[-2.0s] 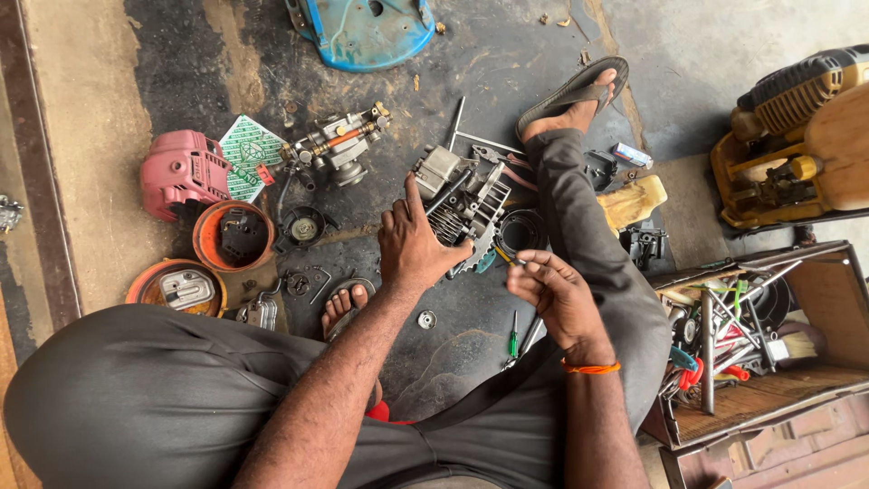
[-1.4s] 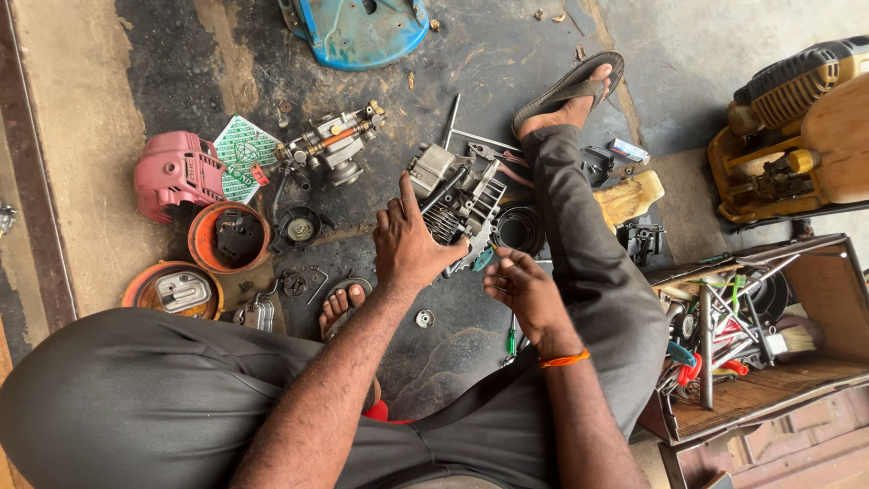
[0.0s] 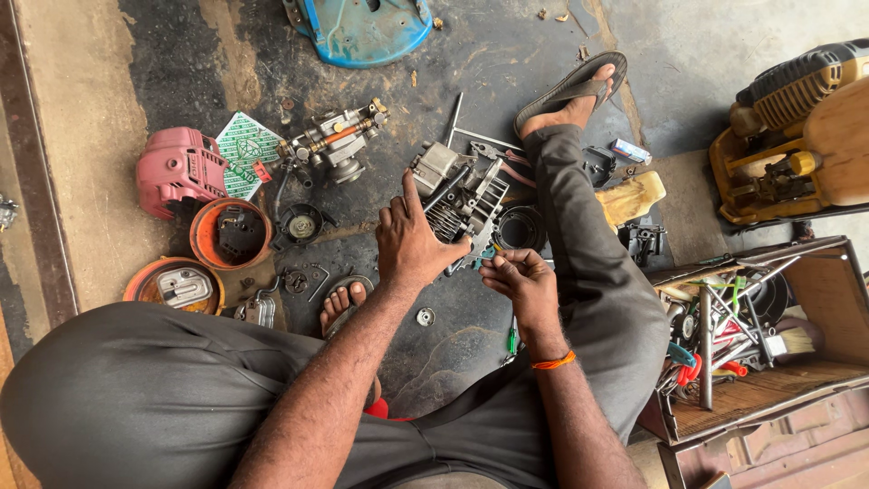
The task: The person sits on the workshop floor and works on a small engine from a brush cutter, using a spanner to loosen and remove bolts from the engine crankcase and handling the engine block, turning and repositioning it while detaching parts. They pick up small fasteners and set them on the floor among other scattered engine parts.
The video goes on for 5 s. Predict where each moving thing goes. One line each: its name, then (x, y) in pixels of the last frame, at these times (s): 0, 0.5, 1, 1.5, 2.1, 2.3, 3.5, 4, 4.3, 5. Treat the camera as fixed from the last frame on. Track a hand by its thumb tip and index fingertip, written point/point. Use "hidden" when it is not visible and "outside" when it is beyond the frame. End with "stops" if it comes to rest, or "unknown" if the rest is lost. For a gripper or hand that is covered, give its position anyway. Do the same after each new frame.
right hand: (502, 257)/(499, 256) (491, 267)/(487, 265) (497, 262)/(485, 257) (497, 271)/(502, 265) (498, 266)/(496, 263) (491, 281)/(492, 267) (497, 264)/(492, 270) (502, 262)/(494, 268) (502, 258)/(499, 263) (496, 270)/(493, 265)

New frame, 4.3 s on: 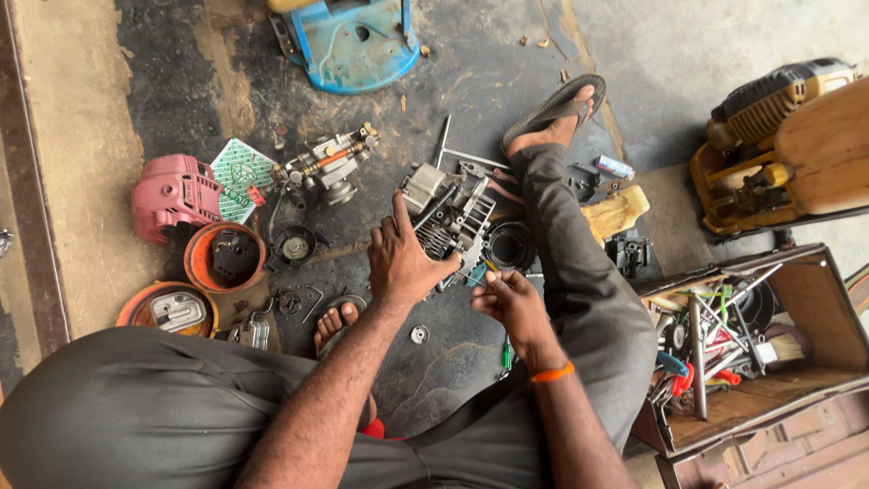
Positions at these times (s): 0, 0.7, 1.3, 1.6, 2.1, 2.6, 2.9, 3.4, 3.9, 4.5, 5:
right hand: (491, 275)/(489, 279) (485, 286)/(483, 281) (489, 277)/(482, 275) (482, 287)/(482, 289) (487, 289)/(484, 282) (491, 278)/(486, 276) (485, 287)/(484, 288) (484, 293)/(482, 283) (487, 278)/(478, 277) (487, 282)/(480, 279) (489, 276)/(481, 295)

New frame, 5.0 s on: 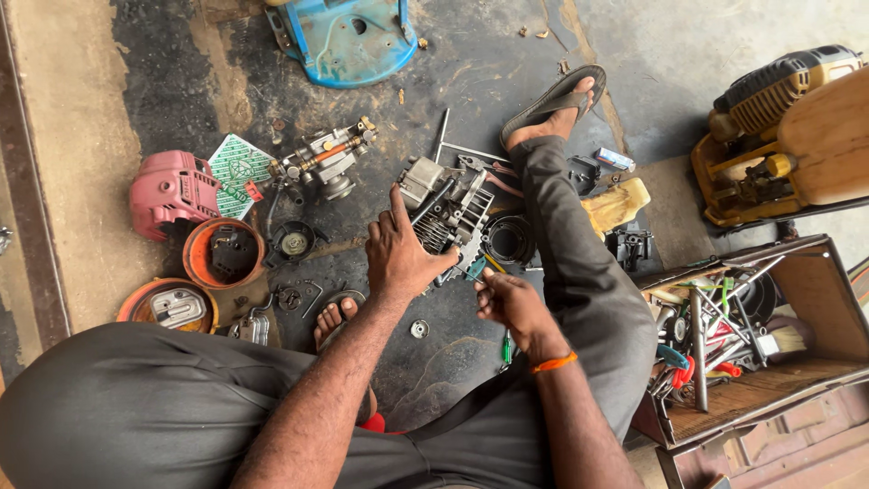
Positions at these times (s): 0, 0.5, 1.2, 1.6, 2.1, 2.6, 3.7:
right hand: (487, 269)/(479, 288) (478, 284)/(484, 280) (481, 279)/(478, 289) (478, 278)/(482, 276) (483, 277)/(478, 296) (475, 289)/(483, 281) (486, 271)/(476, 292)

